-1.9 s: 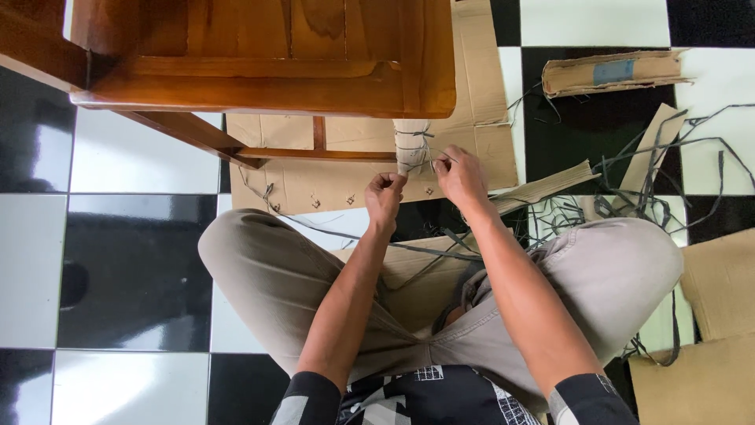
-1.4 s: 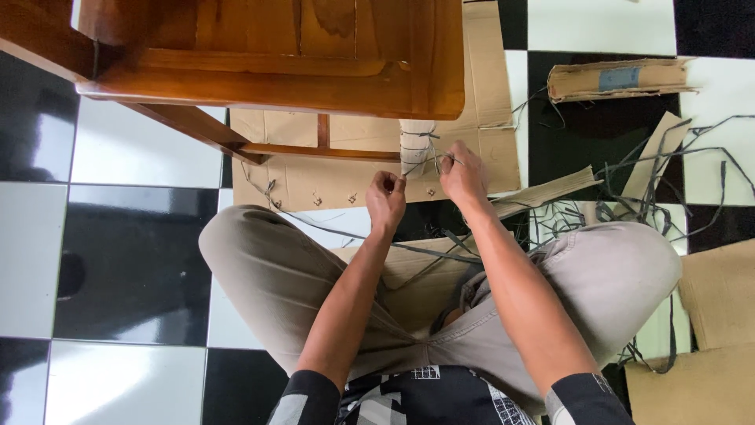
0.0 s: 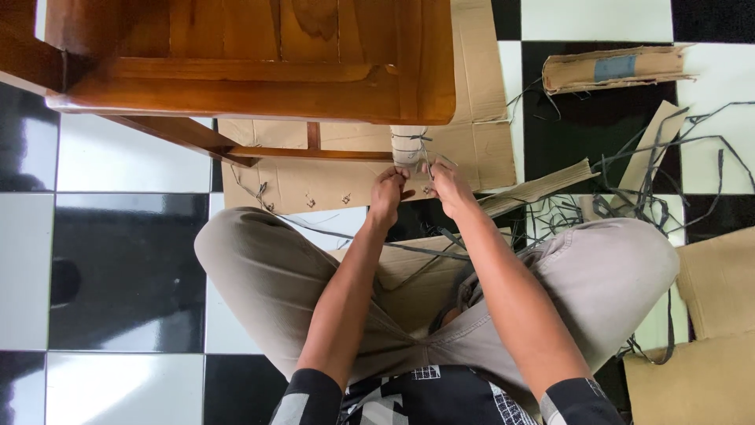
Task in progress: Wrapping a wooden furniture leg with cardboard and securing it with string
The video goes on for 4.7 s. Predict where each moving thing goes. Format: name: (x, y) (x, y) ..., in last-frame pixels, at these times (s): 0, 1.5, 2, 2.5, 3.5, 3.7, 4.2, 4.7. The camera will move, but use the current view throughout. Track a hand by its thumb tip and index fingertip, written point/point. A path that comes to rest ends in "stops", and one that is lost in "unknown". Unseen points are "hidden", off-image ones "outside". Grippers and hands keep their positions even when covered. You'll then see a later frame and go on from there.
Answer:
right hand: (431, 169)/(422, 170) (430, 170)/(424, 168) (414, 167)/(417, 171) (419, 174)/(414, 169) stops

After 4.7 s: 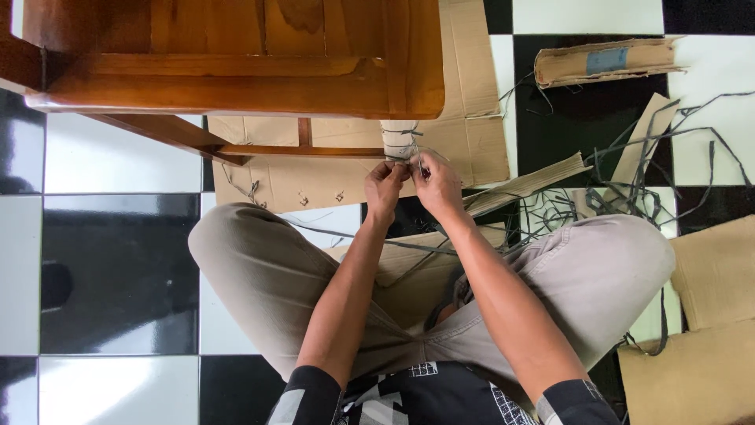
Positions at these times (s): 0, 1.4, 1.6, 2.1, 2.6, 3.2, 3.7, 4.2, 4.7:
dark gray raffia string: (408, 162) (408, 161) (409, 160) (414, 167) (415, 165) (414, 162) (409, 167) (421, 172) (426, 169)
left hand: (403, 167)/(406, 170) (397, 166)/(400, 169) (392, 165)/(398, 167) (410, 168)/(411, 170) (408, 167)/(408, 169) (406, 162)/(406, 163) (407, 174)/(405, 176) (425, 196)/(424, 192) (443, 200)/(443, 196)
right hand: (414, 170)/(411, 162) (423, 162)/(427, 152) (424, 161)/(428, 153) (421, 173)/(421, 168) (418, 177)/(418, 177) (413, 179)/(414, 179) (414, 195)/(413, 197) (490, 181)/(485, 180) (489, 231)/(489, 219)

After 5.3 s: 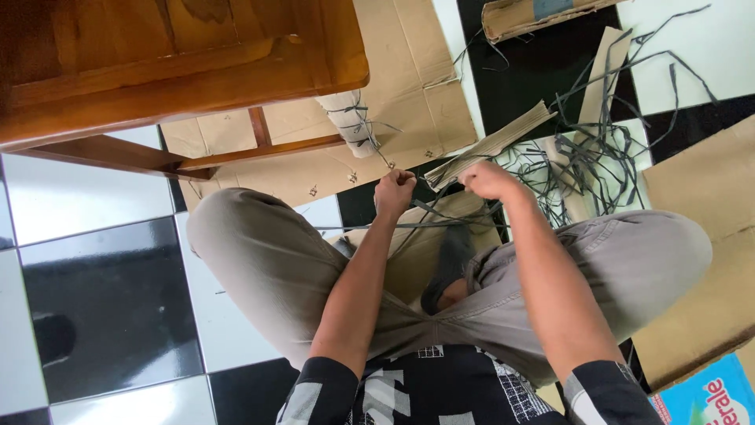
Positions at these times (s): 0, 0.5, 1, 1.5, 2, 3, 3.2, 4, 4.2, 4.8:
dark gray raffia string: (382, 157) (380, 159) (364, 151) (371, 153) (362, 150) (362, 150) (362, 150) hidden hidden hidden
dark gray raffia string: (448, 189) (435, 169) (388, 160) (396, 167) (377, 171) (358, 157) (360, 163) (377, 155) (373, 158) (382, 160)
left hand: (412, 183)/(412, 179) (439, 168)/(437, 172) (358, 152)/(361, 158) (388, 168)/(387, 171) (371, 167)/(371, 174) (353, 167)/(344, 144) (345, 168)/(342, 152) (360, 179)/(355, 180) (364, 175)/(361, 174) (362, 181)/(364, 184)
right hand: (464, 183)/(459, 184) (443, 170)/(442, 173) (436, 165)/(442, 172) (432, 159)/(437, 147) (396, 167)/(398, 172) (368, 124)/(379, 122) (360, 136)/(367, 137) (386, 161)/(388, 160) (385, 171)/(382, 171) (389, 179)/(390, 177)

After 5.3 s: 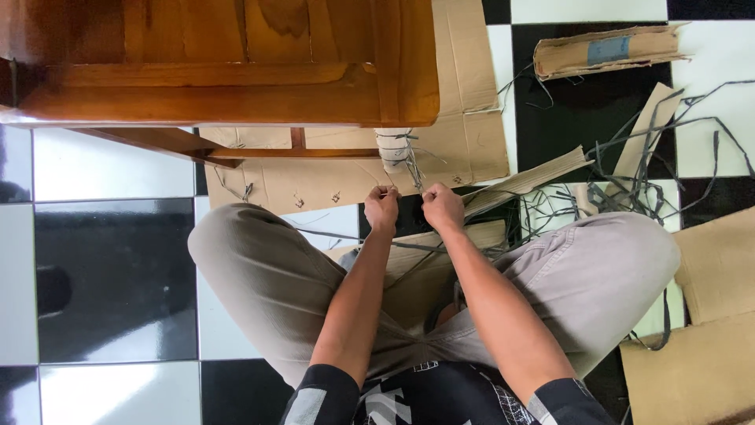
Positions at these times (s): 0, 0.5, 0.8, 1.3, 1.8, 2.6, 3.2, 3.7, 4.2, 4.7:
left hand: (394, 190)/(396, 191) (399, 183)/(398, 185) (402, 185)/(402, 186) (406, 185)/(404, 188) (404, 191)/(400, 187) (396, 180)/(400, 173) (401, 187)/(402, 177) (400, 182)/(397, 181) (391, 186)/(391, 186) (396, 189)/(398, 187)
right hand: (426, 195)/(427, 199) (410, 200)/(412, 200) (408, 201)/(407, 201) (407, 181)/(410, 178) (407, 177)/(410, 179) (406, 178)/(406, 180) (411, 179)/(406, 179) (419, 172)/(427, 174) (419, 159)/(422, 162) (416, 178)/(413, 174)

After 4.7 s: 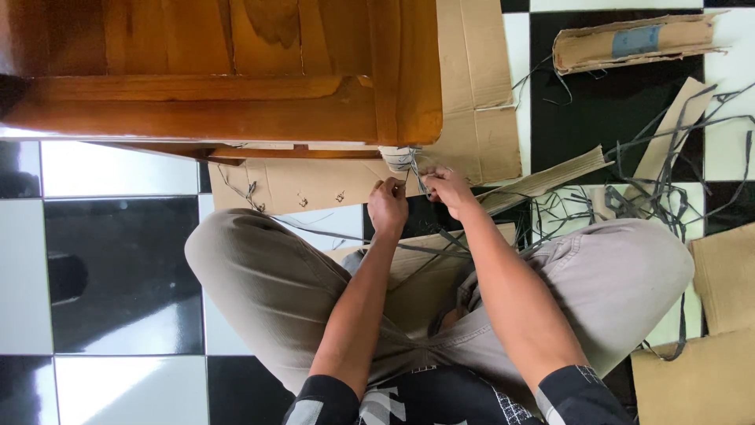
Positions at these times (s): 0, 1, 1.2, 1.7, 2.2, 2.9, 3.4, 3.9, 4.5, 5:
left hand: (401, 189)/(403, 188) (398, 179)/(400, 178) (403, 179)/(402, 180) (402, 180)/(405, 180) (403, 179)/(404, 180) (403, 186)/(405, 180) (405, 179)/(402, 180) (403, 179)/(402, 181) (402, 176)/(406, 178) (411, 177)/(411, 179)

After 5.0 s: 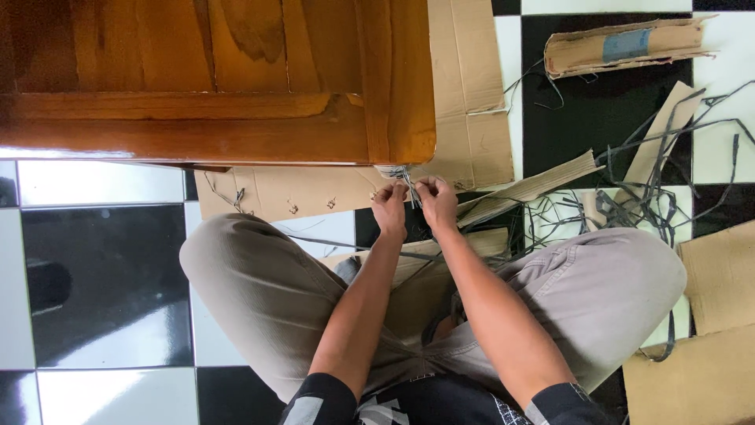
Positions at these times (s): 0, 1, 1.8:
left hand: (403, 183)/(403, 185) (403, 184)/(401, 188) (382, 175)/(380, 173)
right hand: (418, 184)/(419, 184) (413, 203)/(411, 198) (416, 186)/(414, 189)

